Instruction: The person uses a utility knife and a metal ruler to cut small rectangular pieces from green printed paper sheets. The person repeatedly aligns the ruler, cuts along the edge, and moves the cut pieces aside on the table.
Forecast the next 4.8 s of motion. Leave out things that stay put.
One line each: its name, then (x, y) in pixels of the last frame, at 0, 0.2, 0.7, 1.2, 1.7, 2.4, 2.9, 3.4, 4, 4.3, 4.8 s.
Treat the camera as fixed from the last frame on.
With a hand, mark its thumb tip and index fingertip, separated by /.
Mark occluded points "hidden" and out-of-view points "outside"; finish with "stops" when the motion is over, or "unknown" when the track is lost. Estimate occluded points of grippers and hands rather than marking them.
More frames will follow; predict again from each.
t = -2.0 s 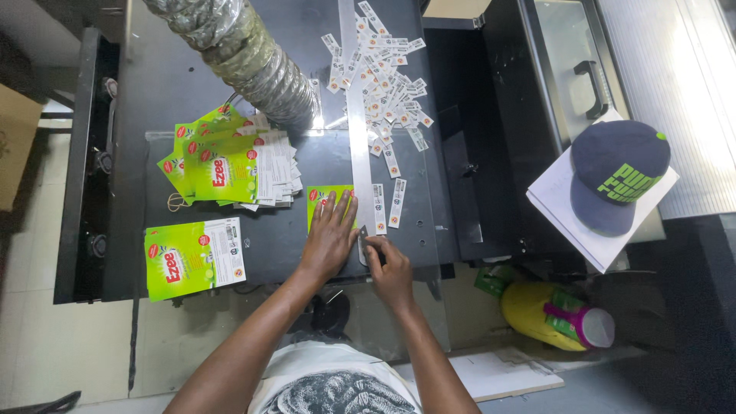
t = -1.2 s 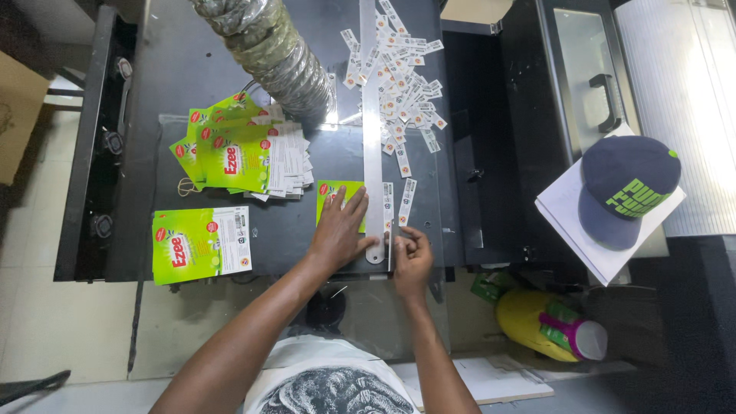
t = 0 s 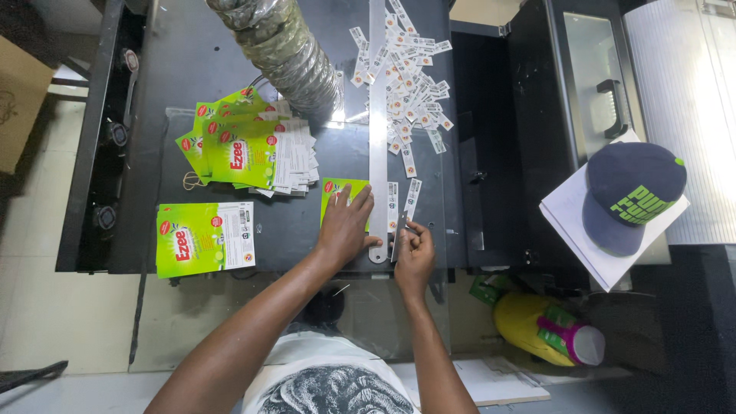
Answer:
utility knife blade: (398, 237) (399, 238) (400, 233) (394, 186) (391, 190) (391, 238) (396, 187) (396, 222) (413, 216) stops
green Ezee printed sheet: (354, 205) (355, 205) (355, 207) (357, 207) (356, 205) (355, 207) (356, 206) (356, 208) (328, 234) (320, 247) (265, 150)
white paper strip: hidden hidden hidden hidden hidden hidden hidden (392, 205) (413, 198) stops
left hand: (383, 242)/(372, 198) (384, 240)/(374, 198) (380, 242)/(378, 196) (381, 240)/(382, 193) (381, 240)/(381, 192) (379, 243)/(379, 194) (380, 241)/(380, 194) (380, 241)/(380, 194) (359, 266)/(351, 225) (342, 269)/(346, 245) (281, 176)/(277, 134)
right hand: (405, 232)/(408, 224) (405, 233)/(408, 226) (406, 229)/(409, 217) (391, 181)/(388, 176) (389, 192)/(383, 192) (392, 248)/(390, 250) (399, 184)/(398, 176) (396, 227)/(395, 217) (413, 215)/(415, 210) stops

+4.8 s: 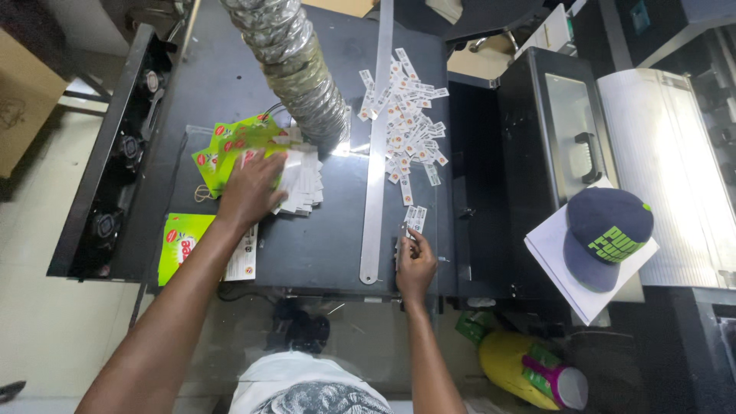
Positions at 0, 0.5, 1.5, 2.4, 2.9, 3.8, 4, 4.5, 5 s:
utility knife blade: (405, 239) (416, 241) (418, 265) (410, 263) (404, 272) (394, 259) (393, 259) (394, 257) (401, 229)
green Ezee printed sheet: (207, 247) (209, 251) (286, 251) (353, 235) stops
left hand: (286, 195)/(287, 157) (230, 287)/(218, 249) (285, 274)/(304, 265) (371, 259)/(366, 226) (370, 259)/(370, 226) (371, 255)/(370, 226) (371, 256)/(371, 227) (371, 258)/(370, 226) (372, 276)/(373, 227)
right hand: (405, 242)/(409, 233) (426, 227)/(422, 228) (429, 259)/(426, 258) (418, 261)/(417, 254) (410, 263)/(403, 253) (380, 271)/(395, 248) (380, 272)/(394, 248) (384, 268)/(396, 247) (399, 233)/(404, 211)

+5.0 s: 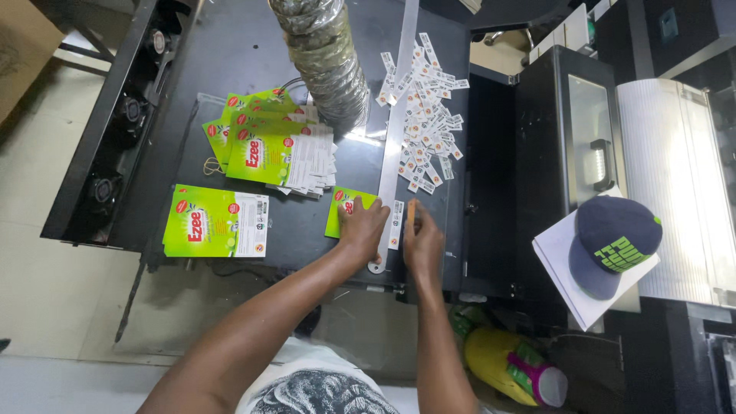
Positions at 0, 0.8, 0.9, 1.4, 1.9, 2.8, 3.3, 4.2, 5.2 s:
utility knife blade: (413, 219) (402, 199) (403, 199) (399, 213) (392, 251) (403, 198) (393, 255) (417, 241) (426, 237)
green Ezee printed sheet: (361, 217) (363, 216) (363, 217) (362, 215) (362, 217) (363, 218) (362, 217) (354, 219) (311, 166)
white paper strip: hidden hidden hidden hidden hidden hidden (397, 224) (413, 226) (414, 227)
left hand: (378, 263)/(383, 214) (379, 258)/(386, 209) (379, 259)/(385, 209) (378, 260)/(384, 209) (377, 263)/(383, 211) (377, 260)/(384, 210) (376, 260)/(383, 210) (379, 261)/(383, 208) (321, 188)/(331, 170)
right hand: (410, 222)/(417, 200) (402, 205)/(400, 190) (404, 202)/(400, 191) (398, 211)/(393, 208) (393, 261)/(388, 252) (402, 198)/(400, 188) (391, 261)/(387, 252) (425, 229)/(429, 219) (425, 232)/(428, 222)

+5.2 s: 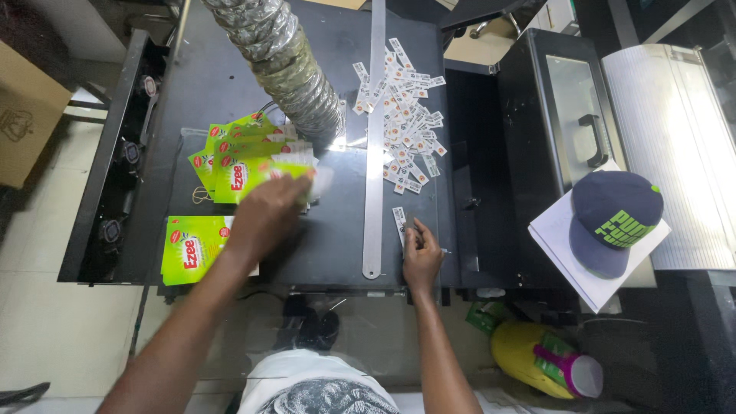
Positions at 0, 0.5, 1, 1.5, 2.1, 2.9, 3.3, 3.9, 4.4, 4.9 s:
utility knife blade: (414, 236) (424, 239) (418, 203) (434, 240) (421, 239) (401, 244) (397, 244) stops
green Ezee printed sheet: (287, 182) (266, 172) stops
green Ezee printed sheet: (208, 247) (208, 247) (215, 247) (301, 247) (346, 235) (351, 229) stops
white paper strip: (401, 228) (414, 227) (405, 194) stops
left hand: (300, 201)/(307, 183) (265, 211)/(253, 185) (211, 284)/(216, 265) (301, 270)/(313, 270) (359, 252)/(356, 230) (372, 251)/(371, 222) stops
right hand: (411, 231)/(414, 221) (435, 234)/(424, 240) (433, 189)/(424, 194) (442, 237)/(432, 241) (430, 235)/(422, 241) (405, 237)/(400, 242) (401, 234)/(398, 240) stops

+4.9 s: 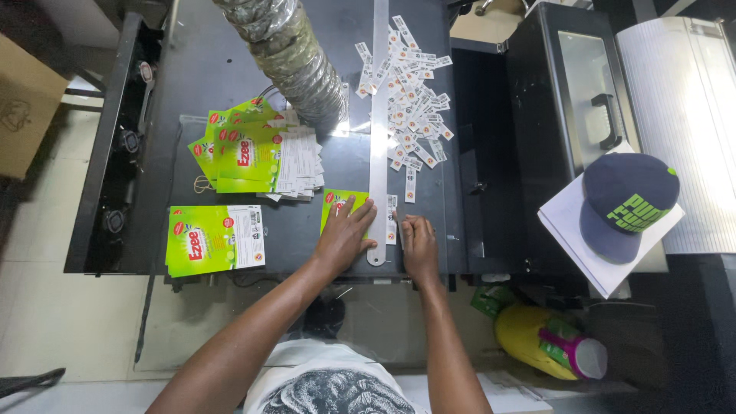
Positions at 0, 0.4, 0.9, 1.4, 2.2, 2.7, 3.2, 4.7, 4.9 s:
utility knife blade: (399, 228) (400, 226) (400, 225) (399, 225) (400, 221) hidden hidden (395, 197) (395, 197)
right hand: (406, 221)/(404, 225) (407, 221)/(404, 226) (406, 222)/(404, 227) (404, 223)/(403, 226) (406, 233)/(391, 231) (444, 400)/outside outside (393, 198)/(392, 189) (393, 197)/(391, 190)

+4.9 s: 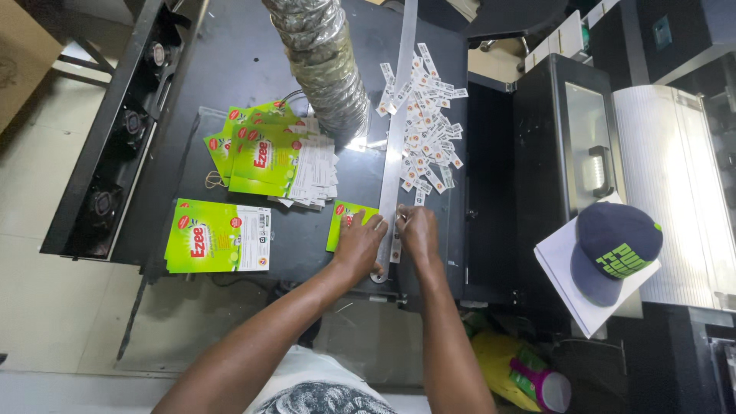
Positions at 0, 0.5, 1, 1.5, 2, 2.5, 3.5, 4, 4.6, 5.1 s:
utility knife blade: (400, 216) (397, 227) (393, 272) (403, 213) (393, 266) (415, 250) stops
green Ezee printed sheet: (362, 231) (363, 230) (363, 230) (363, 231) (362, 231) (354, 233) (297, 162) (293, 169) stops
green Ezee printed sheet: (220, 237) (220, 237) (220, 237) (220, 237) (220, 237) (220, 237) (220, 237) (223, 237) (289, 237) (354, 232)
white paper strip: hidden hidden hidden hidden (396, 238) (415, 231) stops
left hand: (381, 273)/(385, 225) (381, 270)/(387, 224) (380, 270)/(386, 224) (382, 272)/(386, 225) (380, 271)/(386, 225) (377, 272)/(383, 225) (315, 187)/(323, 154) (235, 283)/(240, 248) (283, 254)/(302, 250) (357, 258)/(368, 253)
right hand: (399, 216)/(396, 209) (398, 231)/(394, 224) (393, 280)/(391, 285) (401, 211)/(400, 205) (392, 273)/(389, 267) (421, 246)/(421, 244) (429, 251)/(424, 252) stops

